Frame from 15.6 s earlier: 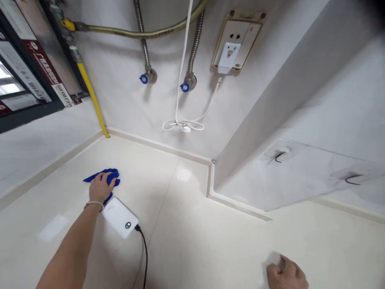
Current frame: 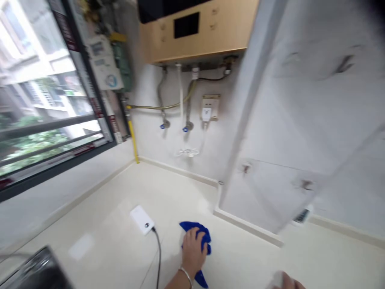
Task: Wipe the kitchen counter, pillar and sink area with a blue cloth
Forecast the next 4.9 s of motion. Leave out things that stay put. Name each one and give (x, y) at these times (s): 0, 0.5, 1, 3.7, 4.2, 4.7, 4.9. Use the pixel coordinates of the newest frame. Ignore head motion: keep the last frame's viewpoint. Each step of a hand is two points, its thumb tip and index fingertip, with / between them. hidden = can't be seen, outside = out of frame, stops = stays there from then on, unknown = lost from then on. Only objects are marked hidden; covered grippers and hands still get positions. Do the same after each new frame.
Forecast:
blue cloth: (198, 239) (195, 267) outside (200, 228) (197, 243) (194, 261) (193, 269)

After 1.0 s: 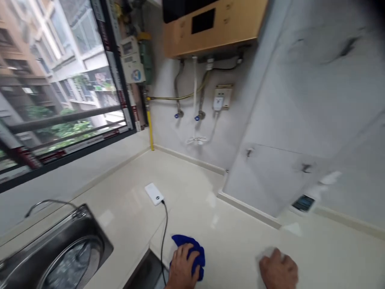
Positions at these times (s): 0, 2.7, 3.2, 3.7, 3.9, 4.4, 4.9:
blue cloth: (190, 252) (203, 204) (199, 214) (195, 226) (193, 231) (191, 250) (212, 223)
left hand: (197, 268)/(199, 254) (208, 206)/(210, 201) unknown
right hand: (266, 257)/(273, 250) (274, 256)/(278, 245) unknown

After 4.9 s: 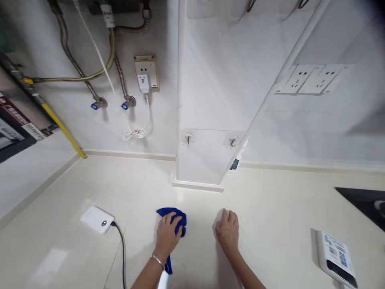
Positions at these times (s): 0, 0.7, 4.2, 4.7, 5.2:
blue cloth: (173, 222) (163, 184) outside (103, 256) (109, 236)
left hand: (178, 226)/(181, 217) (168, 184)/(166, 179) outside (116, 247)/(118, 240) (120, 234)/(122, 227)

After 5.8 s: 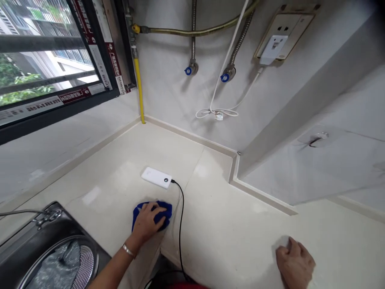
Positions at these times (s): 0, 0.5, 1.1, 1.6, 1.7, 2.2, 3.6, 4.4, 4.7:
blue cloth: (152, 215) (145, 204) (129, 227) (130, 226) (129, 226) (141, 216) (119, 186) (117, 202) (113, 226)
white power bank with black cable: (156, 177) (156, 177) (154, 179) (156, 180) (155, 180) (178, 183) (158, 196) (159, 202) (159, 202)
left hand: (162, 216)/(165, 211) (154, 204)/(158, 198) (141, 226)/(144, 218) (141, 226)/(144, 217) (140, 226)/(144, 217) (151, 217)/(155, 211) (129, 181)/(129, 176) (127, 199)/(129, 193) (123, 226)/(128, 217)
right hand: (285, 248)/(291, 239) (260, 234)/(262, 223) (159, 188)/(160, 172) (159, 188)/(161, 174) (159, 188)/(160, 175) (176, 190)/(187, 181) (162, 205)/(167, 192) (187, 186)/(191, 178) (194, 184)/(197, 178)

